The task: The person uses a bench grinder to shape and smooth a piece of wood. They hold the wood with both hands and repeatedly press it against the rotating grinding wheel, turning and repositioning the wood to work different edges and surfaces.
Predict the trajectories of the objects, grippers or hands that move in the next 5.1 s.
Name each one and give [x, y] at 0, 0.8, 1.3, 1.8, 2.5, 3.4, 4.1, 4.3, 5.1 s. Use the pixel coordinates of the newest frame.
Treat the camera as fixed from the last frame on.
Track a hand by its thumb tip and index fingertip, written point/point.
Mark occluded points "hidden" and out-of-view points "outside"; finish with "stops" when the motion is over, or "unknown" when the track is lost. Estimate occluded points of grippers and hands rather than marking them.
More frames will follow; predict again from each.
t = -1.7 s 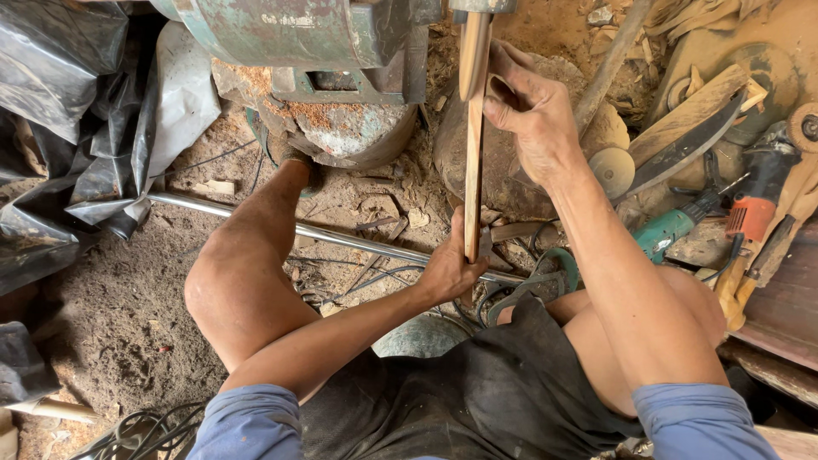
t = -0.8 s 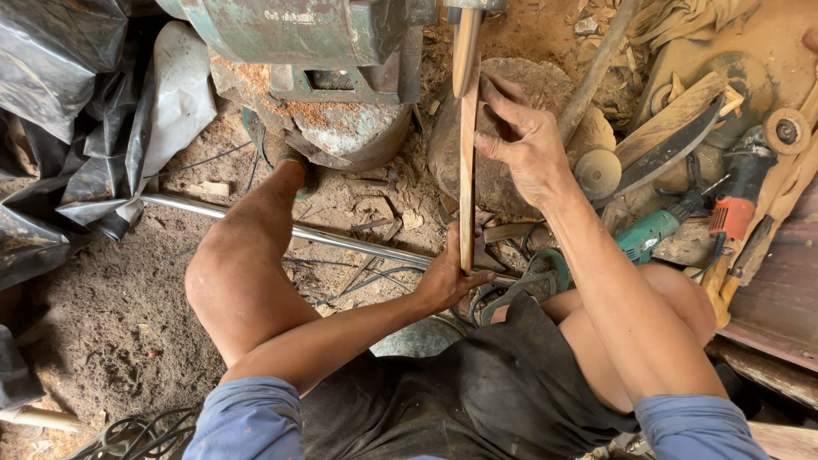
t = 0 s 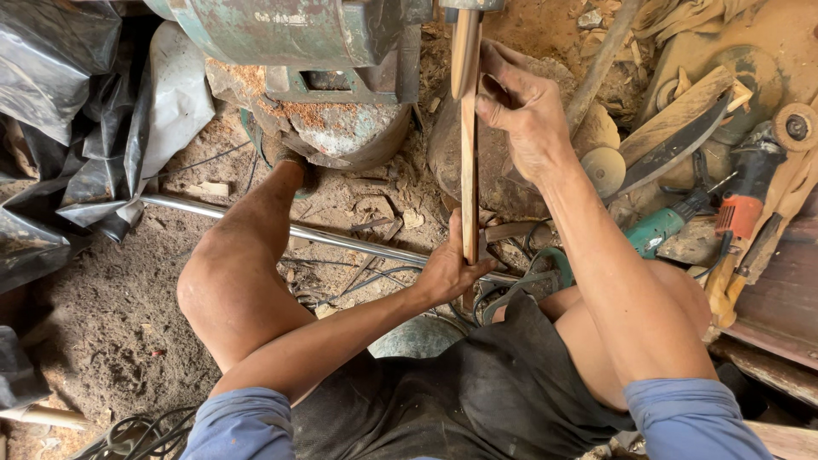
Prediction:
left hand: [496, 262]/[456, 201] [490, 255]/[457, 196] [493, 272]/[462, 216] [481, 265]/[449, 216] [482, 252]/[471, 216] [483, 244]/[472, 212] [476, 241]/[464, 203] [477, 233]/[463, 191] [479, 258]/[462, 217]
right hand: [473, 103]/[479, 56] [475, 87]/[478, 41] [467, 124]/[469, 81] [509, 124]/[500, 83] [470, 121]/[464, 86] [468, 117]/[463, 90] [466, 107]/[462, 81] [470, 91]/[467, 62] [467, 128]/[463, 99]

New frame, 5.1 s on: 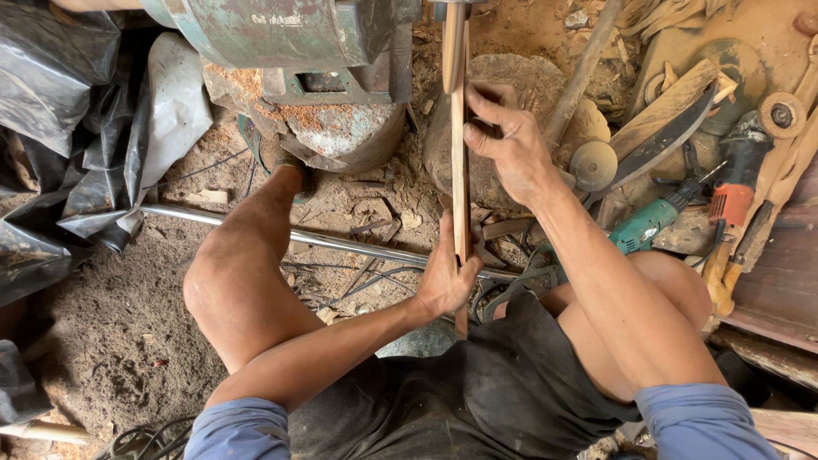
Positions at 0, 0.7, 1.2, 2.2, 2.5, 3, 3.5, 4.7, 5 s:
curved wooden workpiece: [459, 169] [461, 127] [464, 111] [486, 131] [474, 99] [473, 62] [473, 49] [457, 100] [456, 103]
left hand: [478, 259]/[460, 220] [476, 214]/[461, 183] [479, 197]/[459, 163] [504, 237]/[441, 181] [497, 190]/[458, 163] [499, 149]/[445, 122] [492, 113]/[470, 103] [474, 181]/[451, 161] [470, 197]/[443, 169]
right hand: [461, 133]/[457, 106] [466, 69]/[461, 41] [471, 44]/[464, 16] [502, 105]/[500, 73] [495, 67]/[491, 34] [491, 16]/outside [486, 12]/outside [468, 72]/[464, 44] [466, 89]/[459, 64]

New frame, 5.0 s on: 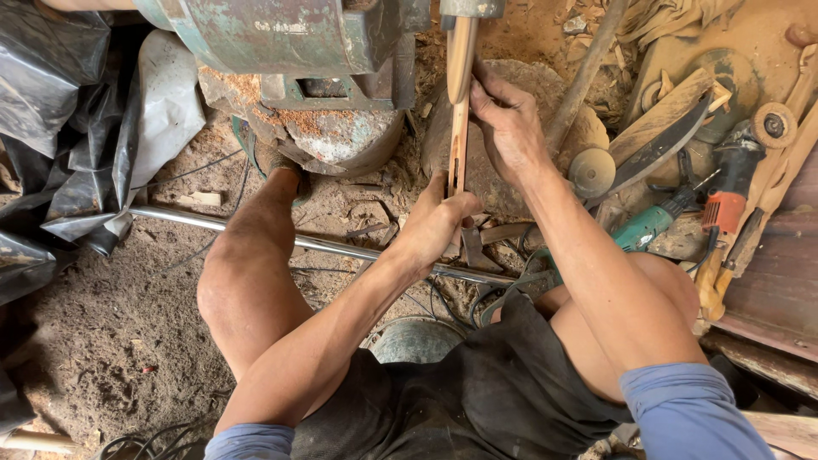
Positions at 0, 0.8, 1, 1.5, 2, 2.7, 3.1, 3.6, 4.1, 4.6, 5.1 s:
curved wooden workpiece: [461, 109] [456, 157] [486, 130] [470, 120] [463, 90] [466, 79] [462, 96] [456, 126] [453, 152] [454, 163] [455, 143]
left hand: [476, 205]/[446, 174] [475, 264]/[444, 230] [477, 260]/[434, 214] [480, 234]/[454, 208] [480, 192]/[441, 161] [480, 154]/[455, 137] [476, 182]/[445, 162] [473, 226]/[436, 189] [471, 256]/[456, 234] [446, 239]/[435, 228] [442, 214]/[465, 232]
right hand: [471, 94]/[464, 69] [472, 152]/[463, 125] [515, 142]/[500, 106] [485, 116]/[479, 76] [469, 71]/[463, 33] [474, 41]/[464, 22] [468, 69]/[465, 34] [465, 109]/[456, 85] [460, 149]/[454, 113] [462, 164]/[456, 129] [459, 139]/[454, 107]

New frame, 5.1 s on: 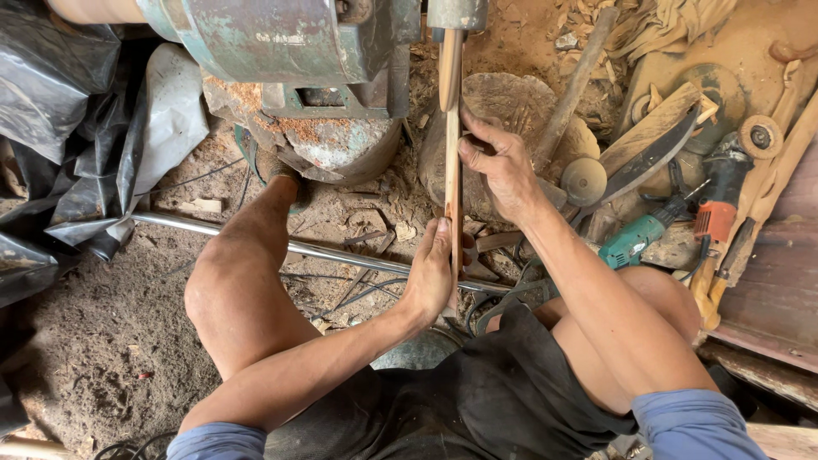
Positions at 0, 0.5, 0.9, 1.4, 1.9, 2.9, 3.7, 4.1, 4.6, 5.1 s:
curved wooden workpiece: [454, 151] [459, 125] [461, 108] [467, 96] [457, 117] [451, 171] [543, 160] [594, 148] [624, 178] [508, 236]
left hand: [441, 219]/[463, 238] [447, 186]/[437, 190] [445, 157]/[442, 160] [452, 130]/[472, 144] [443, 163]/[459, 170] [439, 250]/[428, 245] [454, 244]/[434, 216] [423, 203]/[402, 183] [482, 226]/[492, 225] [470, 200]/[477, 190]
right hand: [458, 147]/[453, 116] [466, 108]/[457, 89] [467, 77]/[464, 42] [475, 49]/[464, 33] [463, 88]/[464, 52] [455, 176]/[455, 140] [542, 202]/[542, 160] [594, 175]/[597, 154] [534, 197]/[559, 171] [544, 235]/[522, 225]

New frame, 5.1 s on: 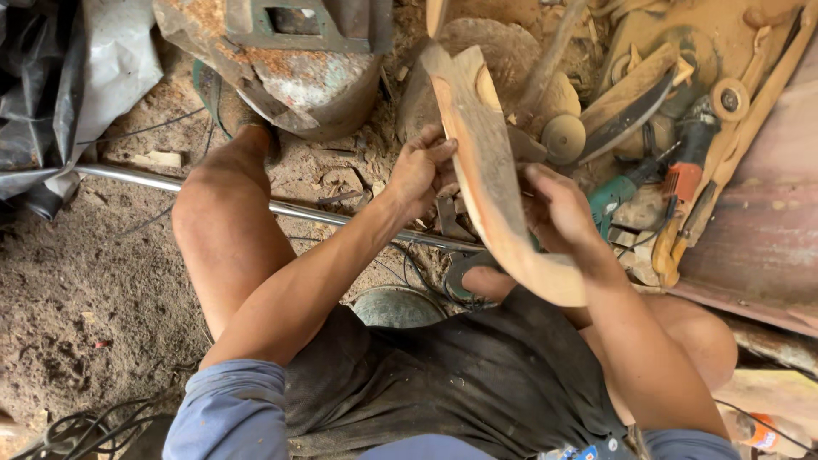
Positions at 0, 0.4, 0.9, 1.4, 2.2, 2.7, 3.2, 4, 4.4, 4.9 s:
curved wooden workpiece: [489, 179] [499, 138] [547, 78] outside outside outside outside [466, 166] [447, 139] [437, 120]
left hand: [451, 144]/[458, 134] [445, 138]/[457, 138] [462, 202]/[478, 179] [472, 135]/[463, 112] [459, 79]/[451, 57] [454, 65]/[454, 55] [453, 48]/[449, 47] [479, 105]/[471, 111] [445, 201]/[425, 126] [453, 168]/[410, 92]
right hand: [526, 172]/[503, 169] [511, 175]/[510, 149] [564, 107]/[565, 73] outside outside outside outside [488, 96]/[534, 56] [524, 31]/outside [489, 24]/[468, 14]

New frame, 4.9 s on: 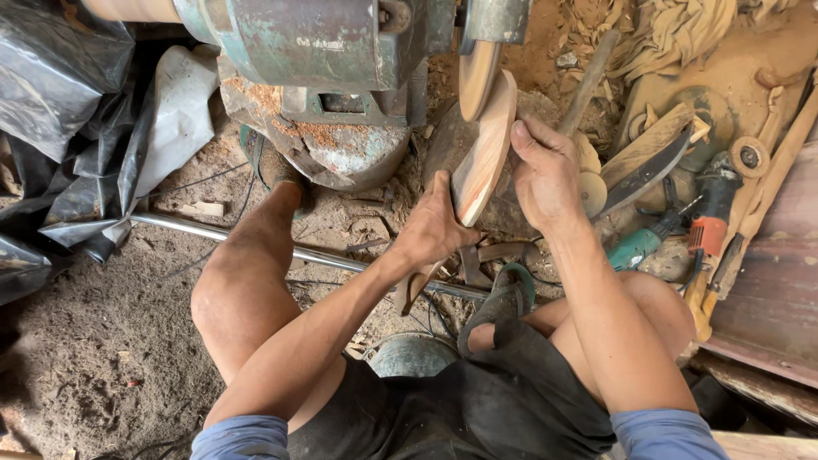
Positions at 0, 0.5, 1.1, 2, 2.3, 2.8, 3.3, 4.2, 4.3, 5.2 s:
curved wooden workpiece: [468, 198] [463, 187] [462, 188] [459, 190] [459, 197] [409, 189] [374, 187] [424, 191] [417, 184] [383, 142]
left hand: [480, 238]/[441, 167] [477, 231]/[433, 162] [475, 241]/[429, 168] [474, 237]/[429, 167] [477, 236]/[443, 181] [399, 201]/[419, 153] [413, 202]/[417, 191] [435, 186]/[424, 171] [439, 174]/[414, 167] [440, 131]/[403, 121]
right hand: [519, 126]/[500, 114] [503, 117]/[483, 107] [495, 133]/[478, 119] [492, 128]/[476, 115] [491, 148]/[478, 132] [526, 155]/[523, 131] [506, 182]/[521, 151] [527, 146]/[522, 131] [522, 142]/[517, 128] [507, 118]/[502, 105]

